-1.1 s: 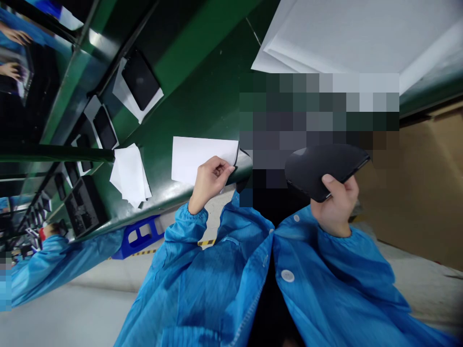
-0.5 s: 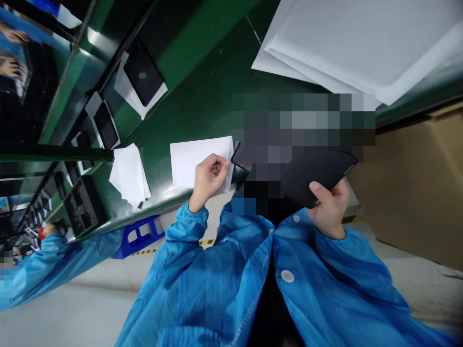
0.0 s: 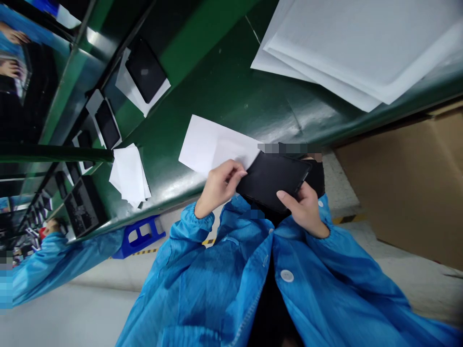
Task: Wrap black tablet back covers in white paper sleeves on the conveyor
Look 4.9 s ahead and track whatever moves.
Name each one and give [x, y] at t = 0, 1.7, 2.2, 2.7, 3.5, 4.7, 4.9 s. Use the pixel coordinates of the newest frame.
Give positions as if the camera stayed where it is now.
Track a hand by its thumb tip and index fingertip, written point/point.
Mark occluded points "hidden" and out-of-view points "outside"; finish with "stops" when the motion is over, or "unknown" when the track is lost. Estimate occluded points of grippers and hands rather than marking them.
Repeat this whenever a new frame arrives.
white paper sleeve: [217, 149] hidden hidden [379, 37] stops
black tablet back cover: [146, 70] [145, 57] [145, 58] [129, 39] [271, 63] [271, 94] [266, 96]
white paper sleeve: [148, 93] [167, 78] [168, 74] [167, 66] [243, 121] [207, 140] [209, 145]
left hand: [247, 170]/[244, 176] [165, 90]/[157, 78] [170, 80]/[169, 80] [164, 77]/[178, 74] [222, 145]/[223, 143] [211, 166]/[212, 171] [218, 171]/[214, 178]

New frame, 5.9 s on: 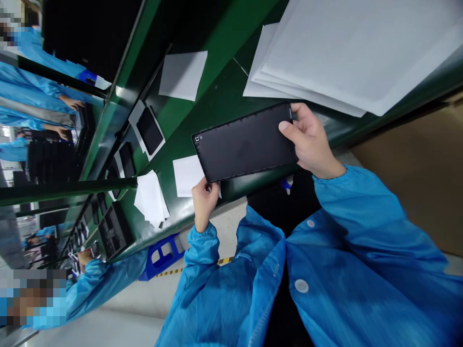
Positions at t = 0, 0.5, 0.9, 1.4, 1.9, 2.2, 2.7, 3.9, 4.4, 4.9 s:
black tablet back cover: [246, 144] [252, 140] [252, 147] [252, 146] [252, 146] [251, 146] [261, 143] hidden hidden hidden
white paper sleeve: [191, 175] [194, 175] [196, 174] [202, 176] [202, 176] [197, 167] [223, 152] hidden hidden [342, 68]
black tablet back cover: [150, 130] [150, 130] [150, 130] [150, 130] [150, 130] [150, 130] [150, 130] hidden [160, 103] [209, 152]
white paper sleeve: [154, 150] [154, 150] [154, 150] [154, 150] [154, 150] [154, 150] [154, 150] hidden [171, 112] [231, 169]
left hand: [215, 181]/[213, 189] [214, 174]/[214, 183] [217, 167]/[217, 177] [224, 163]/[224, 173] [226, 162]/[226, 173] [221, 161]/[223, 169] [256, 155]/[254, 165] unknown
right hand: [278, 123]/[278, 115] [277, 125]/[282, 114] [270, 132]/[278, 118] [269, 133]/[273, 117] [270, 132]/[273, 117] [267, 134]/[271, 119] [259, 149]/[257, 135] unknown

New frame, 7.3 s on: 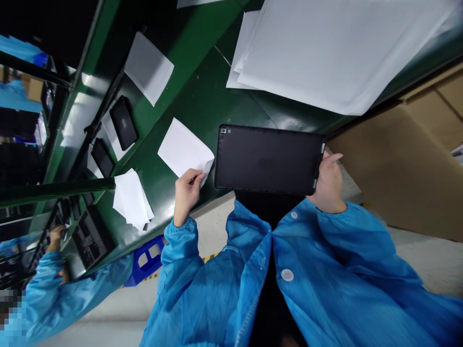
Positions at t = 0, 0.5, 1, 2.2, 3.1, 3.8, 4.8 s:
black tablet back cover: [269, 160] [272, 156] hidden [284, 175] hidden hidden hidden
white paper sleeve: [185, 151] [187, 152] [190, 161] [236, 161] [251, 163] [261, 167] [294, 63]
white paper sleeve: [149, 68] [149, 68] [149, 68] [149, 68] [149, 68] [149, 68] [170, 33]
left hand: [203, 174]/[205, 176] [215, 170]/[210, 176] [219, 162]/[216, 160] [266, 188]/[273, 193] [227, 169]/[224, 156] [229, 171]/[230, 163] [193, 57]/[185, 57]
right hand: [332, 148]/[299, 153] [319, 154]/[299, 153] unknown

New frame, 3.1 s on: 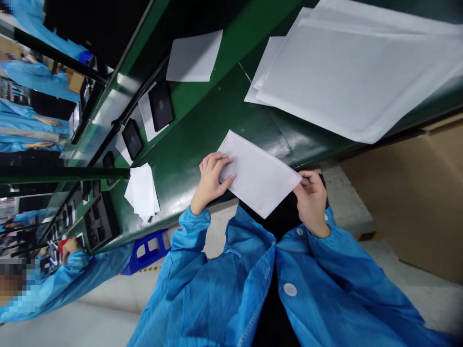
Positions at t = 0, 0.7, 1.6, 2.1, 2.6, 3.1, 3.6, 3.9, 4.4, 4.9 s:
white paper sleeve: outside outside outside outside [372, 99] [258, 145] [227, 168] [175, 184] [149, 200] hidden
white paper sleeve: [258, 173] [267, 179] [311, 88] stops
white paper sleeve: [194, 57] [194, 57] [203, 47] [211, 42] [215, 32] [183, 132] [197, 174] [161, 187] [145, 199] [139, 198]
black tablet back cover: [161, 105] [161, 105] [161, 105] [161, 105] [161, 105] [161, 105] [161, 105] [161, 105] [179, 84] [176, 120]
left hand: [235, 176]/[234, 163] [236, 178]/[238, 170] [216, 69]/[209, 68] [219, 64]/[220, 58] [212, 46]/[217, 48] [172, 159]/[177, 148] [215, 200]/[216, 190] [166, 210]/[169, 203] [146, 227]/[150, 212] [162, 160]/[168, 147]
right hand: [283, 179]/[295, 178] [287, 181]/[303, 172] outside unknown

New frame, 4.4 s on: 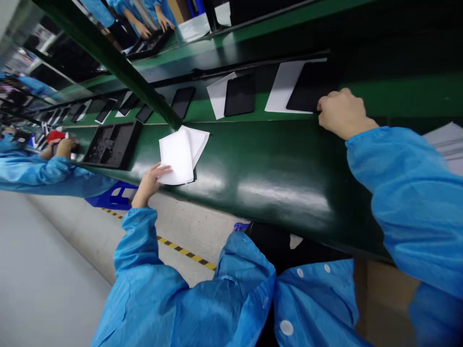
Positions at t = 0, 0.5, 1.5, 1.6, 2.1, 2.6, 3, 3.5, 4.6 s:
black tablet back cover: [313, 87] [341, 130] [395, 250] [400, 261] [411, 262] [430, 273] [425, 269] [415, 264] hidden
white paper sleeve: [284, 87] [284, 87] [262, 167] [250, 177] [269, 186] [278, 186] [259, 188] [265, 182] [262, 177]
left hand: [161, 182]/[172, 172] [234, 139]/[247, 132] [237, 148]/[230, 148] [230, 155]/[225, 157] [259, 186]/[257, 182] [269, 218]/[274, 218] [267, 206]/[261, 208] [284, 205]/[275, 201] [297, 197]/[300, 198]
right hand: [310, 110]/[321, 114] [350, 167]/[355, 169] unknown

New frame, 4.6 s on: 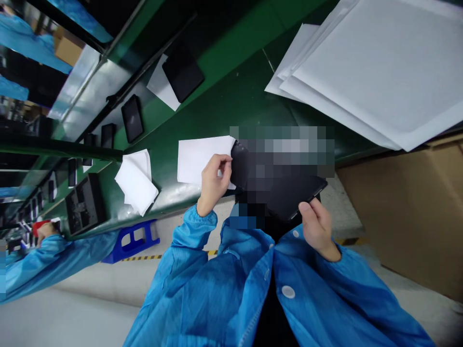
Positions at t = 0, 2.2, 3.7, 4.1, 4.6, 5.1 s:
white paper sleeve: [205, 161] [388, 70] stops
black tablet back cover: [182, 71] [198, 102] [307, 169] [297, 174] [284, 179] [279, 180]
white paper sleeve: [162, 85] [168, 114] [204, 177] [200, 167] [196, 170] [194, 180]
left hand: [227, 163]/[231, 162] [213, 137]/[213, 134] [213, 187]/[215, 189] [211, 182]/[212, 185] [221, 185]/[215, 189] [223, 185]/[219, 189]

